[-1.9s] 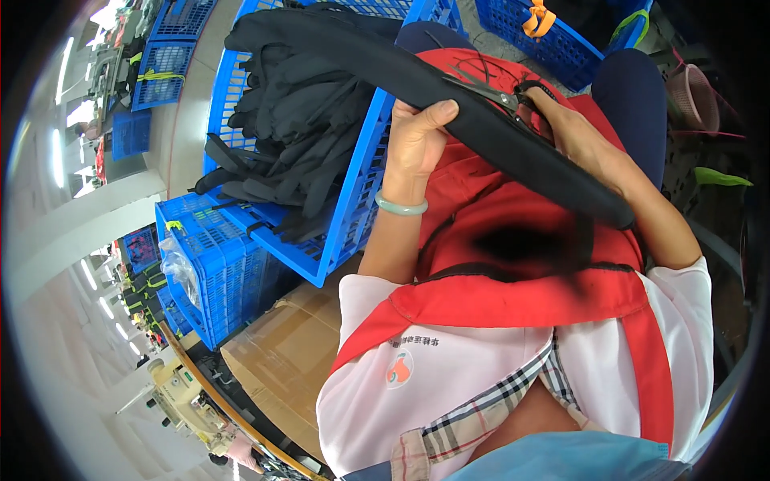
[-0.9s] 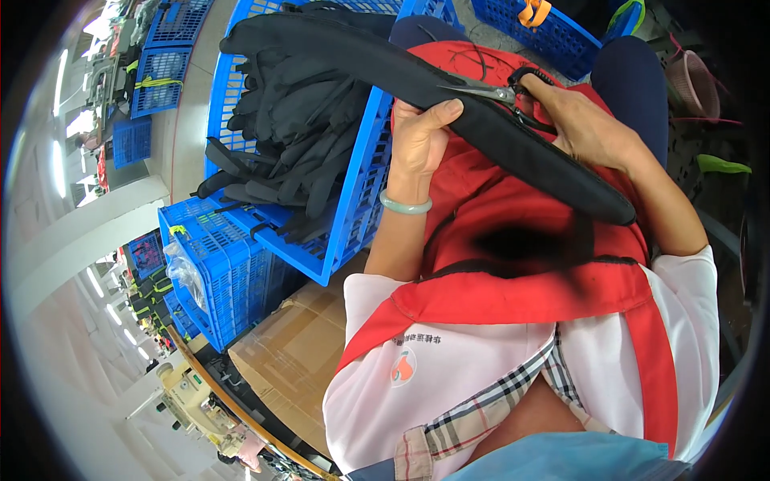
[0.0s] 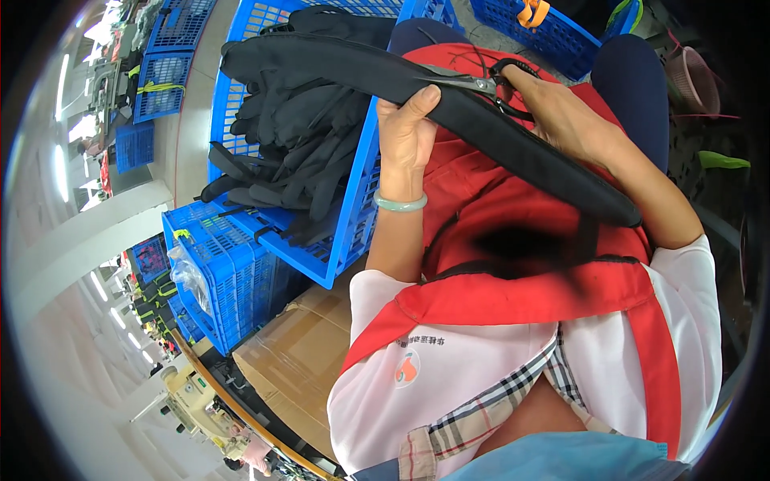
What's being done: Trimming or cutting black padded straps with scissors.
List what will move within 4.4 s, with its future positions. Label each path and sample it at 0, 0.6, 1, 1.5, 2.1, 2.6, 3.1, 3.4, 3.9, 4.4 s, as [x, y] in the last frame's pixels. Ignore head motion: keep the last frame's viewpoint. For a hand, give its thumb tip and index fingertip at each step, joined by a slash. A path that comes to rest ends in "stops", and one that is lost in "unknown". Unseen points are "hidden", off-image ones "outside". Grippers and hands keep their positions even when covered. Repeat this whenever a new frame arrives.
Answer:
black-handled metal scissors: [490, 87] [492, 85] [486, 82] [475, 77] [483, 74] [477, 73] [466, 69] [457, 65] [452, 62] [445, 61]
black padded strap: [436, 96] [440, 95] [439, 93] [445, 97] [455, 99] [458, 101] [461, 105] [465, 107] [472, 109] [470, 114]
left hand: [436, 94]/[420, 68] [443, 93]/[425, 73] [403, 79]/[389, 56] [412, 84]/[395, 60] [423, 87]/[406, 64] [399, 79]/[387, 56] [397, 81]/[387, 59] [378, 71]/[369, 59] [386, 73]/[373, 63] [358, 73]/[356, 60]
right hand: [514, 130]/[505, 79] [508, 118]/[510, 84] [499, 116]/[502, 89] [501, 115]/[492, 72] [503, 108]/[500, 76] [491, 106]/[488, 72] [485, 96]/[483, 69] [479, 95]/[477, 62] [473, 88]/[471, 63] [464, 85]/[467, 62]

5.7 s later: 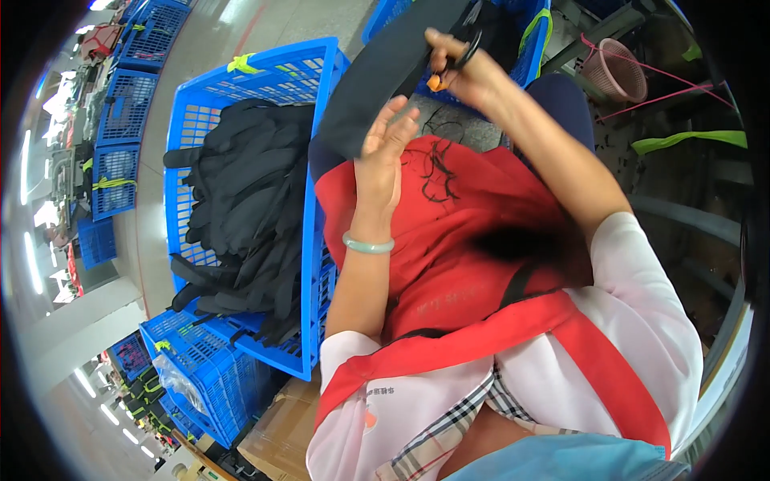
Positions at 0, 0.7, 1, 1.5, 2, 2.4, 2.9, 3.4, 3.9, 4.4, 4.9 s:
black-handled metal scissors: [463, 51] [486, 21] [446, 62] [396, 56] [400, 151] [411, 152] [406, 155] [447, 193] [444, 199] [442, 198] [441, 191]
black padded strap: [387, 66] [476, 28] [486, 22] [486, 22] [486, 22] hidden hidden hidden hidden hidden hidden
black padded strap: hidden hidden [302, 187] [216, 223] [283, 194] [301, 175] [308, 185] [305, 191] [308, 191] [315, 186] [314, 184]
left hand: [381, 120]/[384, 102] [301, 193]/[299, 186] [304, 208]/[298, 204] [165, 289]/[162, 283] [235, 251]/[255, 197] [380, 208]/[365, 182] [383, 199]/[365, 183] [379, 204]/[362, 190] [382, 207]/[366, 192] [383, 205]/[367, 186] [393, 205]/[380, 188]
right hand: [429, 34]/[430, 37] [476, 32]/[480, 35] [444, 78]/[449, 77] [393, 95]/[384, 64] [392, 181]/[403, 160] [399, 197]/[413, 182] [399, 188]/[403, 171] [469, 247]/[462, 182] [463, 250]/[458, 201] [462, 247]/[465, 206] [450, 237]/[463, 201]

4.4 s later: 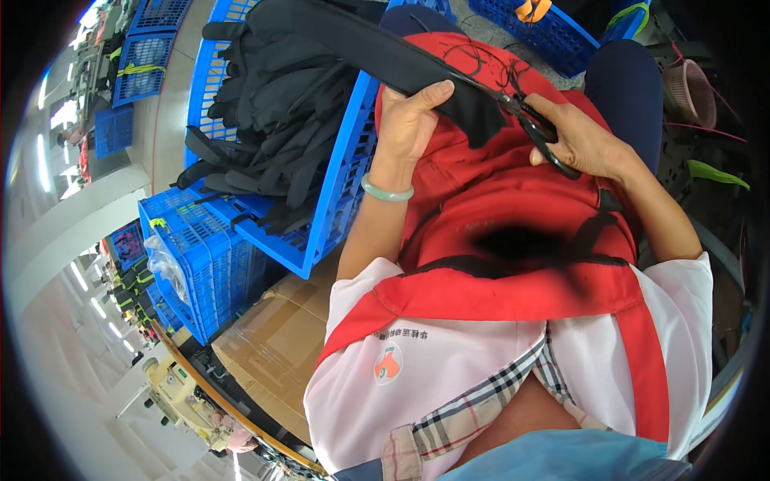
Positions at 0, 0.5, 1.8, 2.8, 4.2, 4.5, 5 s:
black-handled metal scissors: [511, 105] [511, 97] [499, 93] [498, 91] [491, 71] [481, 72] [484, 71]
black padded strap: [375, 51] [375, 49] [374, 51] [382, 49] [396, 57] [392, 56] [389, 53]
left hand: [449, 89]/[435, 65] [460, 91]/[450, 71] [439, 82]/[433, 64] [436, 80]/[428, 61] [418, 65]/[407, 46] stops
right hand: [524, 160]/[532, 123] [513, 146]/[530, 117] [506, 145]/[521, 111] [506, 135]/[507, 95] [507, 107]/[501, 71] [494, 116]/[487, 69] [493, 109]/[495, 84]

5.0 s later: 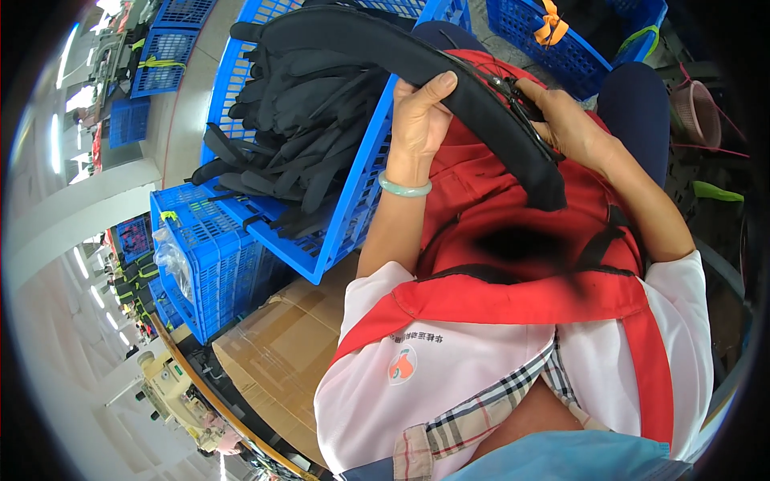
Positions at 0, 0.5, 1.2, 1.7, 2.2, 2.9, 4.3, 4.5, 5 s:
black-handled metal scissors: [507, 89] [502, 83] [521, 76] [500, 92] [502, 83] [497, 85] [502, 85] [504, 87] [501, 75]
left hand: [451, 80]/[440, 62] [442, 72]/[431, 51] [420, 59]/[409, 46] [435, 68]/[424, 54] [447, 71]/[437, 53] [444, 74]/[433, 55] [457, 85]/[448, 63] [438, 75]/[425, 53] [452, 66]/[437, 41]
right hand: [513, 125]/[515, 102] [508, 115]/[512, 91] [516, 111]/[526, 93] [501, 136]/[514, 105] [500, 125]/[514, 96] [495, 135]/[506, 91] [501, 128]/[516, 101] [504, 127]/[518, 102] [503, 132]/[518, 85]

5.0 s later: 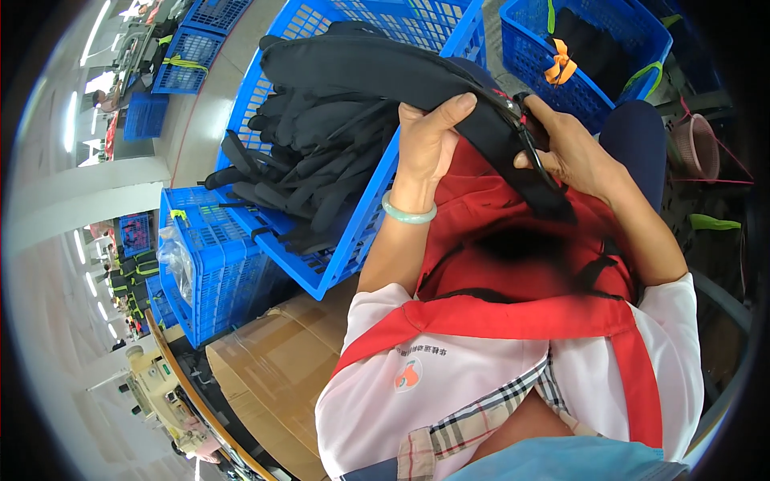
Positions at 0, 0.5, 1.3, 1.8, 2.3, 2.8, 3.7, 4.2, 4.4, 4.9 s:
black-handled metal scissors: [513, 112] [525, 105] [534, 90] [540, 79] [535, 71] [533, 72] [533, 61] outside [515, 0] [505, 73]
black padded strap: [438, 87] [446, 82] [444, 62] [456, 54] [467, 59] [469, 64] [478, 62] outside [452, 12] [462, 87]
left hand: [472, 102]/[460, 78] [478, 100]/[470, 77] [471, 71]/[462, 51] [457, 46]/[440, 24] [477, 56]/[460, 30] [473, 54]/[460, 29] [464, 37]/[447, 12] outside outside [475, 41]/[462, 22]
right hand: [511, 164]/[528, 122] [523, 151]/[538, 125] [532, 136]/[551, 109] [533, 125]/[559, 99] [540, 137]/[560, 92] [541, 134]/[559, 98] [529, 109]/[553, 74] [527, 33]/[523, 15] [510, 45]/[506, 65] [504, 88]/[489, 116]

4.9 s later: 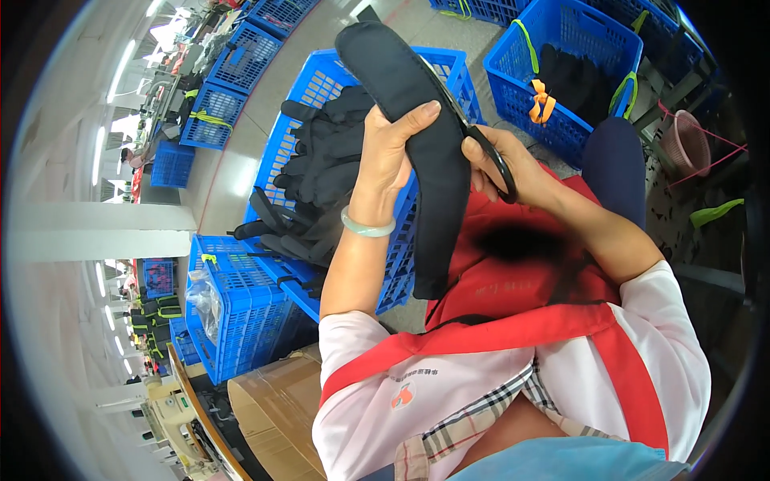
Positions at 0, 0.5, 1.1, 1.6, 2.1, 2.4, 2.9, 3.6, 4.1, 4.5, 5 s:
black-handled metal scissors: [467, 126] [495, 92] [509, 163] [504, 166] [509, 161] [515, 160] [518, 159] [527, 180] [533, 187] [550, 185] [558, 183]
black padded strap: [434, 144] [471, 203] [450, 219] [457, 217] [460, 218] [460, 221] [463, 224] [460, 237] [466, 245] [474, 250] [482, 256]
left hand: [438, 107]/[430, 92] [485, 186]/[475, 157] [440, 152]/[442, 148] [448, 156]/[449, 151] [455, 155]/[456, 150] [462, 158]/[462, 155] [472, 165]/[472, 156] [482, 189]/[484, 176] [494, 204]/[498, 190] [509, 214]/[514, 197] [523, 227]/[528, 213]
right hand: [463, 139]/[463, 164] [469, 118]/[480, 104] [508, 211]/[525, 174] [501, 204]/[517, 175] [512, 195]/[526, 174] [516, 195]/[535, 183] [520, 199]/[536, 169] [532, 215]/[551, 201] [547, 217]/[559, 213] [561, 219]/[573, 198] [574, 219]/[594, 178]

